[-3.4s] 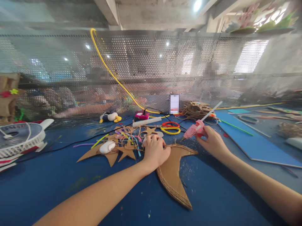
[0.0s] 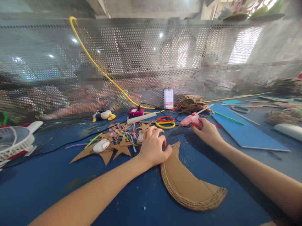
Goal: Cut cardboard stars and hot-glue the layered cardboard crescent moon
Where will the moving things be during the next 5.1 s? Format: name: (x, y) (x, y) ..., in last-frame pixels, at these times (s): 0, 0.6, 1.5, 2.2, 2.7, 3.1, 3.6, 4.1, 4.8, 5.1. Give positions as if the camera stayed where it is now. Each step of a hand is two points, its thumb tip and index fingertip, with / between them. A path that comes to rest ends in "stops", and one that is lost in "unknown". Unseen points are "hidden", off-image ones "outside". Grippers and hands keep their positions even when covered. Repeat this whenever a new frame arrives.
layered cardboard crescent moon: (183, 183) (180, 176) (181, 176) (181, 176) (181, 175) (182, 175) (184, 181) stops
pink hot glue gun: (191, 120) (185, 124) (182, 127) (182, 126) (183, 126) (183, 125) (189, 124) (187, 123) (188, 126) (188, 126)
left hand: (169, 147)/(165, 149) (165, 144)/(165, 144) (164, 143)/(164, 145) (163, 143)/(164, 145) (164, 143)/(164, 145) (165, 143)/(165, 145) (152, 130)/(159, 128) (157, 137)/(154, 139) (167, 129)/(167, 130) (163, 131)/(163, 134)
right hand: (192, 126)/(195, 122) (189, 131)/(192, 130) (187, 132)/(187, 132) (189, 132)/(186, 130) (190, 130)/(187, 128) (190, 128)/(187, 124) (192, 129)/(195, 130) (190, 128)/(191, 124) (181, 137)/(176, 128) (186, 130)/(180, 135)

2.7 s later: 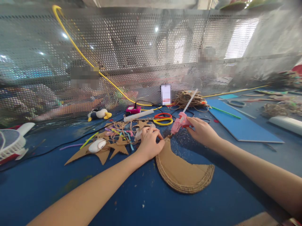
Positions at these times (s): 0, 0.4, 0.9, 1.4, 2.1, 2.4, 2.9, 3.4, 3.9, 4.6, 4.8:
layered cardboard crescent moon: (179, 171) (180, 171) (182, 177) (182, 177) (182, 177) (182, 177) (181, 177) (181, 177) (181, 180) (156, 183) (156, 183)
short piece of jute twine: hidden hidden hidden hidden (170, 122) (170, 124) (171, 134) (170, 139) (171, 141) stops
left hand: (161, 140)/(162, 142) (162, 140)/(162, 142) (149, 128)/(156, 125) (154, 134)/(151, 136) (164, 126)/(164, 127) (159, 128)/(160, 131) (172, 138)/(169, 144) (166, 148)/(167, 145) (167, 149)/(168, 146) (171, 148)/(172, 141) (177, 142)/(171, 144)
right hand: (188, 126)/(185, 124) (188, 124)/(184, 120) (189, 125)/(192, 126) (187, 124)/(189, 120) (178, 133)/(173, 124) (183, 126)/(178, 131) (179, 134)/(176, 135) (180, 135)/(170, 132) (180, 135)/(174, 136) (177, 136)/(173, 136) (176, 138)/(171, 139)

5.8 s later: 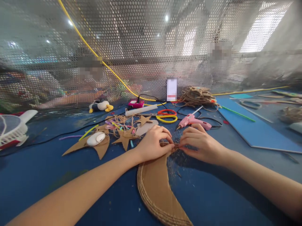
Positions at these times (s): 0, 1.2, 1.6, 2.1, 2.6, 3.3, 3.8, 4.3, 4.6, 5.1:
short piece of jute twine: (176, 146) (177, 144) (176, 145) (177, 145) (177, 145) (177, 145) (176, 144) (176, 145) (172, 144) (164, 145)
left hand: (174, 145)/(172, 146) (172, 145)/(172, 147) (172, 145)/(173, 146) (172, 146)/(172, 147) (172, 145)/(172, 147) (171, 146)/(172, 147) (172, 146)/(172, 146) (173, 146)/(172, 146) (173, 148)/(172, 143) (170, 157)/(154, 139)
right hand: (181, 147)/(180, 149) (185, 148)/(184, 149) (186, 148)/(183, 150) (186, 148)/(185, 150) (186, 149)/(184, 150) (185, 149)/(182, 150) (185, 148)/(178, 148) (184, 143)/(184, 144) (185, 139)/(185, 140) (186, 137)/(190, 137)

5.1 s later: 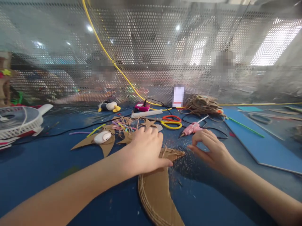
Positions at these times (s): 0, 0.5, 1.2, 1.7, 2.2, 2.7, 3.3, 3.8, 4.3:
layered cardboard crescent moon: (155, 190) (166, 191) (174, 192) (173, 192) (175, 189) stops
short piece of jute twine: (166, 151) (166, 151) (182, 151) (182, 151) (182, 150) (179, 148) (180, 148) stops
left hand: (173, 164)/(158, 144) (154, 162)/(152, 169) (183, 150)/(181, 150) (178, 145)/(178, 147) (177, 153)/(176, 155) (174, 144)/(175, 146) (173, 142)/(178, 143) (169, 144)/(177, 152) (172, 146)/(177, 152)
right hand: (190, 146)/(194, 147) (192, 143)/(192, 143) (195, 139)/(196, 147) (189, 143)/(191, 146) (192, 144)/(192, 147) (186, 152)/(182, 151) (191, 151)/(185, 152) stops

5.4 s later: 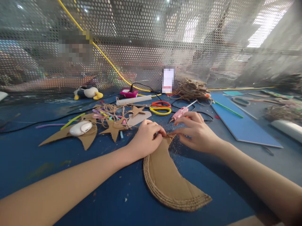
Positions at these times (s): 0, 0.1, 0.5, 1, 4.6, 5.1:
layered cardboard crescent moon: (164, 173) (164, 173) (165, 176) (163, 177) (161, 179) (161, 180)
short piece of jute twine: (169, 134) (169, 135) (168, 136) (166, 138) (164, 139) (165, 140)
flat grey rounded card piece: (138, 118) (138, 118) (138, 118) (137, 115) (201, 146) (201, 146)
left hand: (160, 134)/(165, 138) (159, 134)/(165, 138) (159, 136)/(165, 139) (159, 137)/(164, 140) (160, 140)/(159, 141) (160, 141)/(158, 142)
right hand: (180, 132)/(173, 133) (180, 131)/(174, 134) (170, 122)/(170, 125) (144, 118)/(150, 116) unknown

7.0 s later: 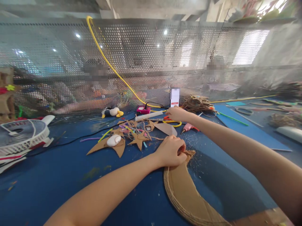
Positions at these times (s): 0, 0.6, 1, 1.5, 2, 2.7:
layered cardboard crescent moon: (181, 188) (181, 187) (182, 183) (183, 179) (183, 176) (183, 172)
pink hot glue gun: (190, 127) (190, 127) (192, 124) (194, 122) (201, 119) (198, 126)
short piece of jute twine: (187, 153) (187, 152) (182, 147) (182, 144) (182, 143) (181, 141)
left hand: (182, 154)/(182, 153) (183, 154)/(181, 153) (181, 149)/(179, 150) (177, 146)/(177, 147) (177, 145)/(177, 146) (173, 140)/(178, 142)
right hand: (168, 118)/(166, 119) (172, 117)/(173, 116) (195, 126)/(199, 127) (197, 127)/(200, 123) (204, 123)/(204, 117) (199, 131)/(201, 130)

